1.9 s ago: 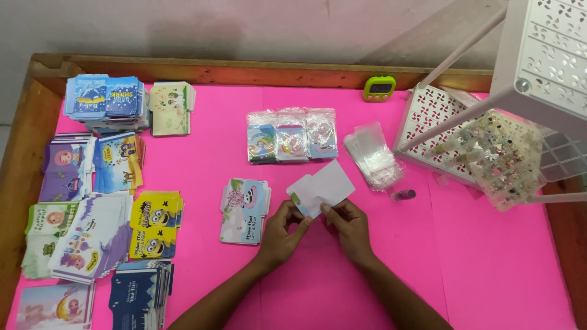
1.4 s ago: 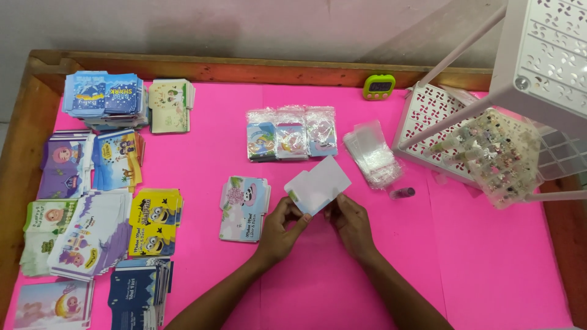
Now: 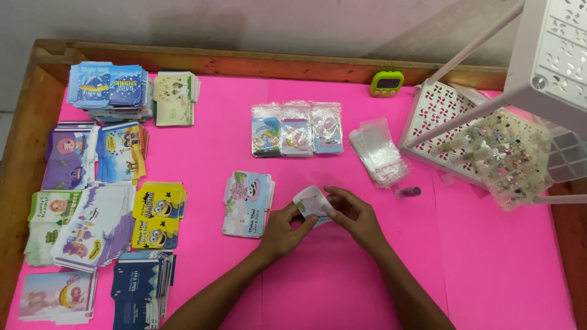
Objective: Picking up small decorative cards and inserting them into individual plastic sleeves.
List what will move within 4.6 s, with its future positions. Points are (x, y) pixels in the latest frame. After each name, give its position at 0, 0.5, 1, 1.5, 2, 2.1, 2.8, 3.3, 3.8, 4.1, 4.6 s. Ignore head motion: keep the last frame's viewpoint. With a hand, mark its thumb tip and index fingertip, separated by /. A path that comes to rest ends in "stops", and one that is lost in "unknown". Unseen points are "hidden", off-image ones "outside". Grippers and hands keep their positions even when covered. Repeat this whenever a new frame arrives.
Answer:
pastel panda card: (314, 205) (321, 199) (322, 200) (320, 194) (320, 194) (320, 194) (324, 200) (325, 204) stops
left hand: (316, 216)/(316, 209) (320, 218)/(316, 206) (319, 215)/(316, 205) (309, 203)/(309, 198) (309, 204)/(309, 200) (310, 204)/(310, 200) (311, 208)/(313, 204) stops
right hand: (327, 215)/(327, 189) (327, 202)/(325, 200) (322, 208)/(325, 200) (325, 213)/(325, 204) (326, 212)/(328, 205) (326, 211)/(328, 205) (327, 212)/(331, 209) (330, 204)/(331, 204) (333, 198)/(334, 202) (335, 199)/(339, 206) (335, 199)/(341, 208)

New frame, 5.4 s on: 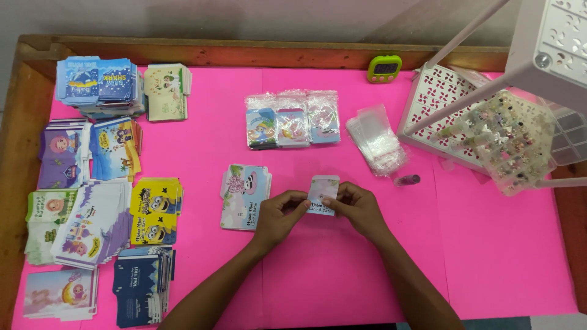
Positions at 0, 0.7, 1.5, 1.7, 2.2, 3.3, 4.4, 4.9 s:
pastel panda card: (323, 195) (322, 195) (323, 196) (323, 197) (321, 200) (309, 227) (310, 199) (309, 220)
left hand: (308, 201)/(311, 196) (307, 201)/(310, 196) (308, 201)/(311, 197) (309, 202)/(311, 198) (310, 202)/(307, 191) (312, 204)/(311, 207) (324, 234)/(321, 227) (307, 206)/(304, 197)
right hand: (324, 203)/(330, 200) (325, 212)/(331, 190) (330, 188)/(327, 192) (331, 189)/(328, 194) (330, 194)/(324, 199) (314, 210)/(313, 219) (321, 200)/(314, 208) (315, 210)/(310, 213)

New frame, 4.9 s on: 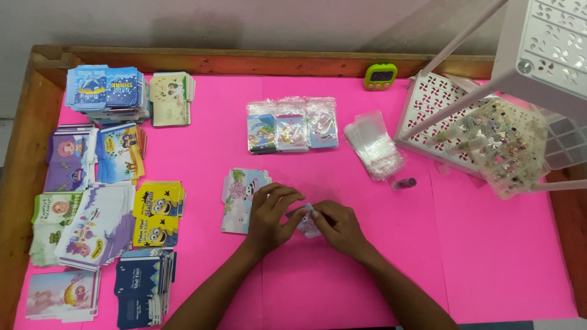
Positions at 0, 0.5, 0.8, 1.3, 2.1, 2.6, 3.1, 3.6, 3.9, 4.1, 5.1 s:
pastel panda card: (308, 221) (305, 226) (298, 216) (301, 201) (317, 193) (317, 192) (319, 205) (318, 218) stops
left hand: (306, 207)/(303, 198) (299, 204)/(299, 207) (286, 195)/(287, 199) (280, 192)/(281, 192) (309, 207)/(302, 199) (307, 205)/(303, 197) (301, 203)/(303, 203) (309, 213)/(305, 207) (303, 206)/(302, 203) stops
right hand: (314, 211)/(310, 214) (313, 214)/(312, 222) (317, 212)/(318, 221) (309, 209)/(309, 206) (318, 205)/(330, 183) (321, 205)/(336, 178) (353, 184)/(353, 170) (323, 202)/(322, 198) (325, 203)/(324, 203) (328, 203)/(325, 206) (320, 205)/(316, 208)

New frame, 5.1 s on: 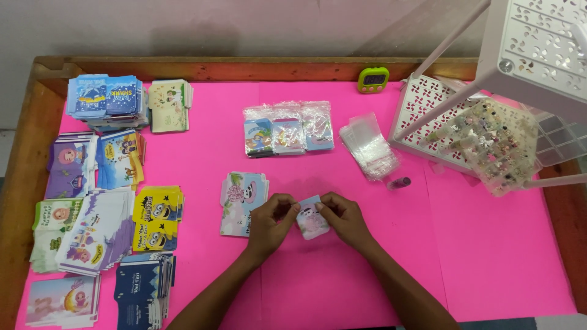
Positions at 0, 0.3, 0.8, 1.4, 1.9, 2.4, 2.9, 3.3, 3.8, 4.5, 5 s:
pastel panda card: (311, 217) (312, 229) (292, 207) (312, 206) (315, 202) (309, 197) (309, 201) (323, 193) (311, 206) (310, 212) (295, 202)
clear plastic sleeve: hidden hidden hidden (369, 142) (370, 145) (285, 189) (279, 194) (274, 197) (282, 197) (292, 206) (298, 204)
left hand: (297, 206)/(296, 204) (307, 212)/(304, 205) (274, 192)/(276, 195) (308, 208)/(303, 191) (321, 223)/(319, 203) (293, 200)/(288, 183) (282, 196)/(288, 188) (281, 194)/(284, 185) (291, 201)/(289, 190) (300, 205)/(298, 192) (295, 201)/(293, 201)
right hand: (317, 206)/(313, 209) (313, 211)/(311, 217) (322, 210)/(322, 217) (338, 176)/(365, 156) (338, 177)/(368, 154) (296, 230)/(292, 206) (303, 212)/(311, 187) (331, 194)/(335, 183) (316, 205)/(321, 195) (315, 206)/(314, 195) (314, 206)/(320, 193)

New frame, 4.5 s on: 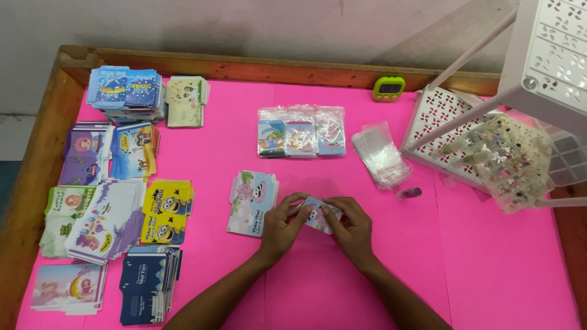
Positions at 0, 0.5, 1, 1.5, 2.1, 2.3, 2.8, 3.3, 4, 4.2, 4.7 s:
pastel panda card: (320, 215) (305, 205) (312, 199) (310, 199) (313, 198) (314, 198) (313, 201) (312, 201) (315, 190) (319, 195) (320, 195)
clear plastic sleeve: (303, 209) (309, 206) (315, 200) (318, 196) (320, 194) (320, 194) (320, 195) (319, 194) (314, 185) (320, 187) (320, 188)
left hand: (311, 208)/(309, 195) (306, 204)/(303, 203) (300, 199)/(302, 196) (314, 208)/(306, 216) (301, 203)/(300, 194) (307, 204)/(302, 193) (303, 202)/(305, 199) (306, 205)/(307, 201) stops
right hand: (325, 210)/(325, 200) (324, 210)/(331, 197) (332, 206)/(343, 195) (329, 207)/(347, 193) (330, 206)/(352, 190) (331, 206)/(353, 190) (333, 206)/(353, 188) (330, 208)/(351, 187) (336, 202)/(346, 188) (330, 207)/(331, 203) (330, 205)/(330, 204)

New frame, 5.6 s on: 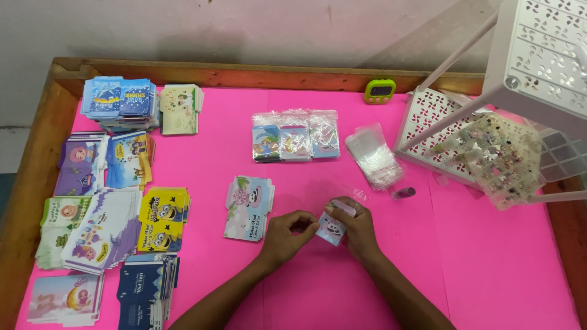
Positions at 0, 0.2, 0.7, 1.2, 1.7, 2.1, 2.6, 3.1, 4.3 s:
pastel panda card: (335, 224) (331, 220) (311, 220) (300, 233) (302, 217) (312, 203) stops
clear plastic sleeve: (339, 215) (336, 213) (310, 214) (297, 228) (298, 213) (309, 196) (313, 194) stops
left hand: (318, 225)/(318, 221) (315, 223)/(313, 219) (310, 216)/(303, 197) (304, 210)/(302, 213) (299, 206)/(298, 195) (299, 209)/(298, 207) stops
right hand: (326, 208)/(329, 206) (330, 201)/(329, 201) (323, 216)/(319, 221) (315, 225)/(314, 232) (312, 219)/(309, 219) (319, 213)/(317, 214) (318, 211)/(319, 215) (327, 209)/(326, 208) (311, 220)/(322, 194)

